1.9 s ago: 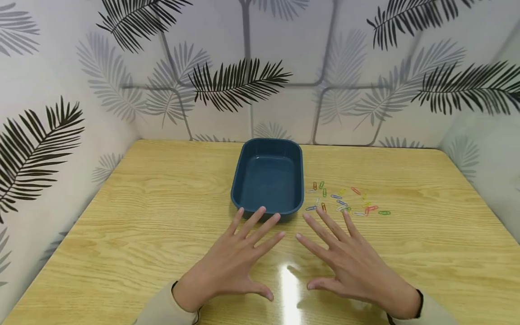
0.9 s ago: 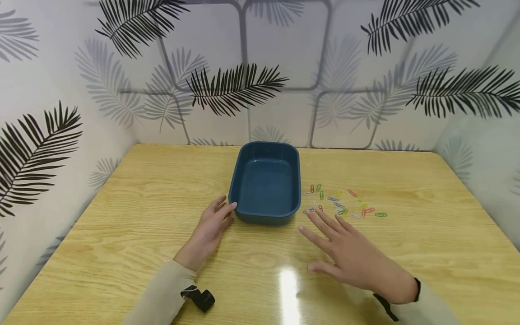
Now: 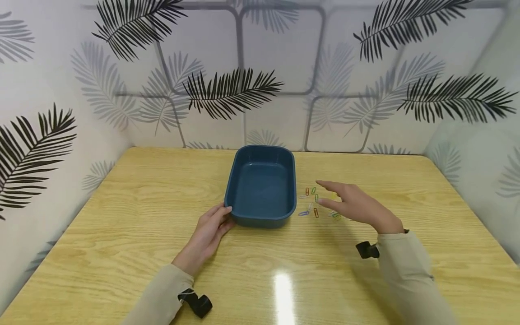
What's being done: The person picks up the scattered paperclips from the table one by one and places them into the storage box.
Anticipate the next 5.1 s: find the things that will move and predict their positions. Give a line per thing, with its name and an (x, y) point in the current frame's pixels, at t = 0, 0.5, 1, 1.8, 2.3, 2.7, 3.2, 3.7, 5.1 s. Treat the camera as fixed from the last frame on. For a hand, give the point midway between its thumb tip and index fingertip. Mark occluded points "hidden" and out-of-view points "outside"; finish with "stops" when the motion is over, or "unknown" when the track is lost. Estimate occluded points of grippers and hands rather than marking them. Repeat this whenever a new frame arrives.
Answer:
green paperclip: (374, 215) (374, 215) (374, 215) hidden hidden hidden (323, 187) (287, 190) (265, 215)
right hand: (314, 188) (338, 171) (366, 197) (365, 210) (367, 212) unknown

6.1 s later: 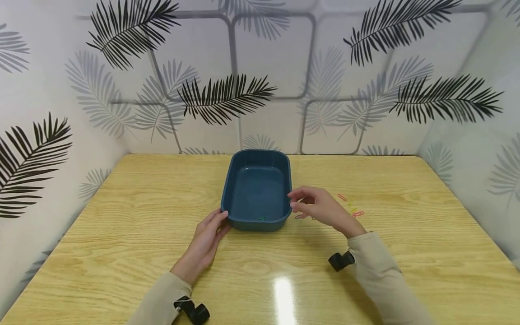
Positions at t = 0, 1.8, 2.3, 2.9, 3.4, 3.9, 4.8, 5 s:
white paperclip: hidden hidden hidden hidden (325, 207) (310, 205) (288, 208) (284, 210)

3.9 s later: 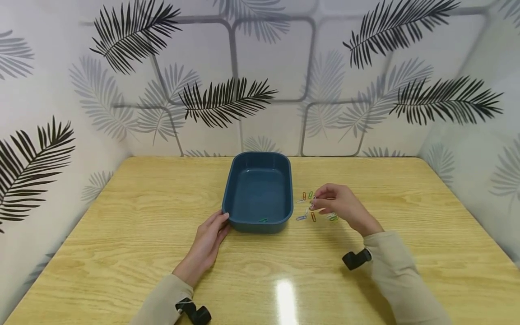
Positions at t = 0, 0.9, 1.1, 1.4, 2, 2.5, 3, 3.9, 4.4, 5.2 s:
white paperclip: (310, 207) (288, 209) (285, 211) (284, 211) (284, 211) (270, 221) stops
right hand: (310, 198) (291, 203) (288, 204) (288, 204) (288, 204) (287, 203) (286, 200) (304, 190) (321, 185) (343, 199)

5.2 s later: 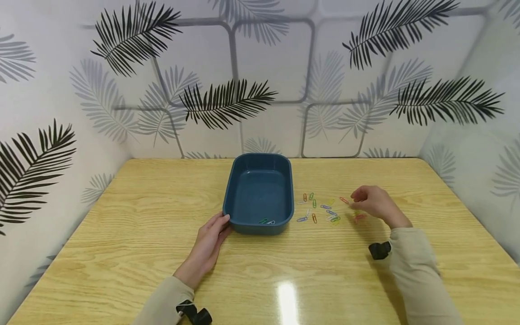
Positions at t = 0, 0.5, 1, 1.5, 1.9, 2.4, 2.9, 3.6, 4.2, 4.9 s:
pink paperclip: (362, 216) (359, 216) (357, 215) (355, 215) (355, 215) (353, 211) (341, 197) (318, 184) (299, 185) (283, 188)
right hand: (344, 199) (349, 213) (349, 213) (349, 214) (348, 214) (348, 207) (336, 192) (315, 180) (300, 177) (284, 180)

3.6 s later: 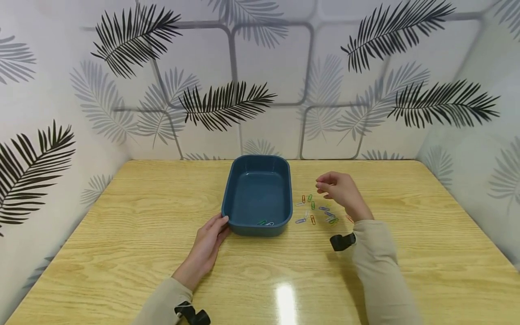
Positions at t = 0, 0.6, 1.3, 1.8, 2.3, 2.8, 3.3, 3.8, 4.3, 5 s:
pink paperclip: (317, 186) (298, 186) (282, 189) (281, 189) (268, 208) stops
right hand: (314, 182) (298, 178) (283, 181) (283, 184) (284, 184) (287, 183) (309, 183) (335, 188) (343, 203) (343, 211)

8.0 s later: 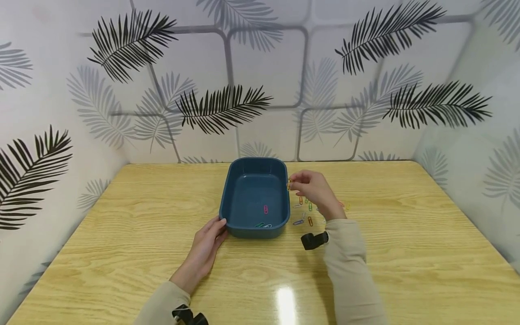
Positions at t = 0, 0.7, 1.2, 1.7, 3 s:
yellow paperclip: (289, 185) (277, 189) (274, 190) (271, 224) (271, 224)
right hand: (289, 182) (278, 184) (274, 185) (275, 185) (311, 191)

